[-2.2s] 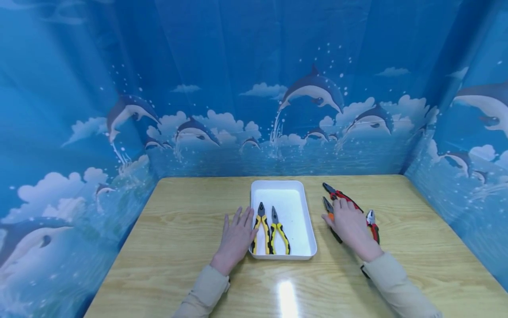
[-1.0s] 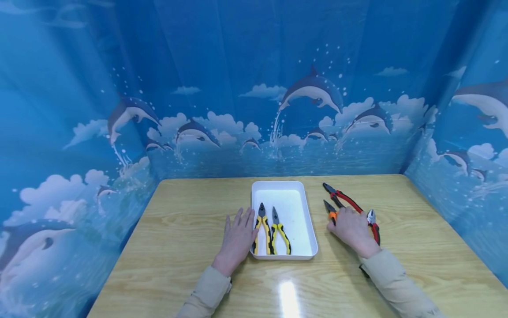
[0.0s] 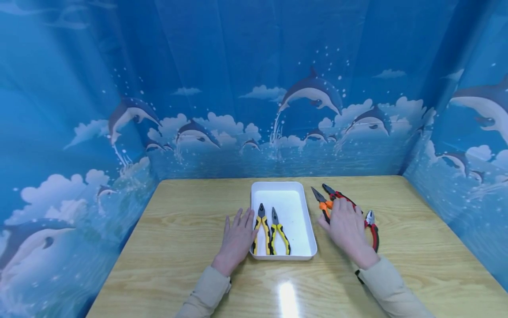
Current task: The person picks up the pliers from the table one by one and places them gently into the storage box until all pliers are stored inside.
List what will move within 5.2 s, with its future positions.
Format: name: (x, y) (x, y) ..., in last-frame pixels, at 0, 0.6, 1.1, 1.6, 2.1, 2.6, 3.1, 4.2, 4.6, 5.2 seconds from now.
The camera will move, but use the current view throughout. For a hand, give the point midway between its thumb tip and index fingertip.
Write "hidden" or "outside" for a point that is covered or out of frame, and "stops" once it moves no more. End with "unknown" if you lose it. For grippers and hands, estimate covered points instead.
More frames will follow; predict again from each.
orange-handled pliers: (326, 207) (320, 206) (306, 208) (299, 213) (295, 218) (291, 223) (289, 227) (292, 231) stops
right hand: (329, 214) (323, 214) (308, 216) (302, 219) (298, 222) (294, 228) (291, 234) (294, 237) (297, 220) (303, 214)

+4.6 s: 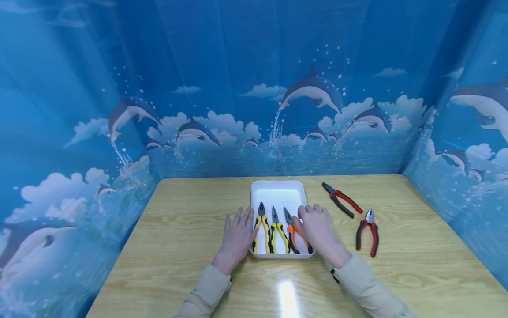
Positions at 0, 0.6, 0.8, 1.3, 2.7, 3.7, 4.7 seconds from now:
red and black pliers with silver jaws: (368, 225) (368, 225) (368, 225) (368, 225) (368, 221) (370, 224) (359, 207)
right hand: (297, 219) (303, 212) (308, 212) (327, 216) (367, 233) (371, 238) (362, 221)

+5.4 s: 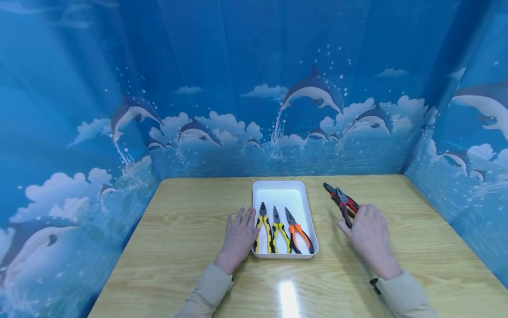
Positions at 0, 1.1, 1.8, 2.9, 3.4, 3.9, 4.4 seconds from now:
red and black pliers with silver jaws: (348, 204) (302, 197) (282, 196) (271, 201) stops
right hand: (351, 220) (305, 209) (284, 202) (271, 212) stops

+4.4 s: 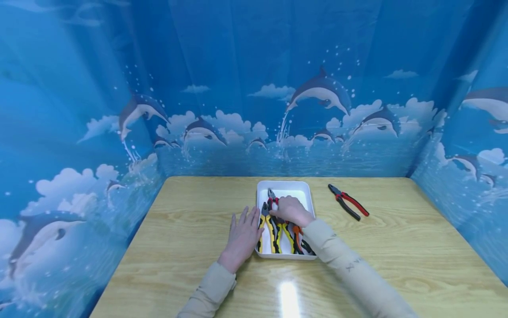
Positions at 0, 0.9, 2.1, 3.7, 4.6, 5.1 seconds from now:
right hand: (275, 215) (289, 202) (323, 193) (346, 203) (343, 201) (336, 196)

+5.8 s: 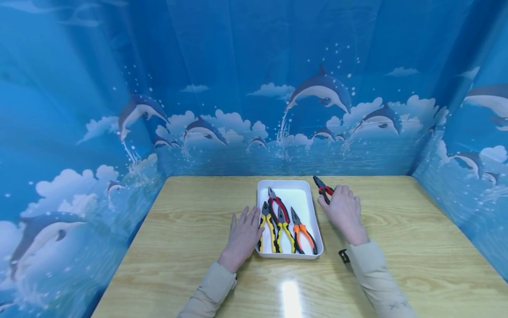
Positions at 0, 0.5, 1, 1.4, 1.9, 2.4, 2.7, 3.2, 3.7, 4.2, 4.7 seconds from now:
red and black pliers with dark jaws: (326, 191) (323, 192) (317, 194) (312, 197) (304, 197) (296, 196) (295, 198) (294, 197) (290, 197) (290, 197) hidden
right hand: (327, 198) (325, 199) (321, 201) (315, 204) (307, 202) (299, 200) (298, 204) (297, 206) (291, 206) (292, 207) unknown

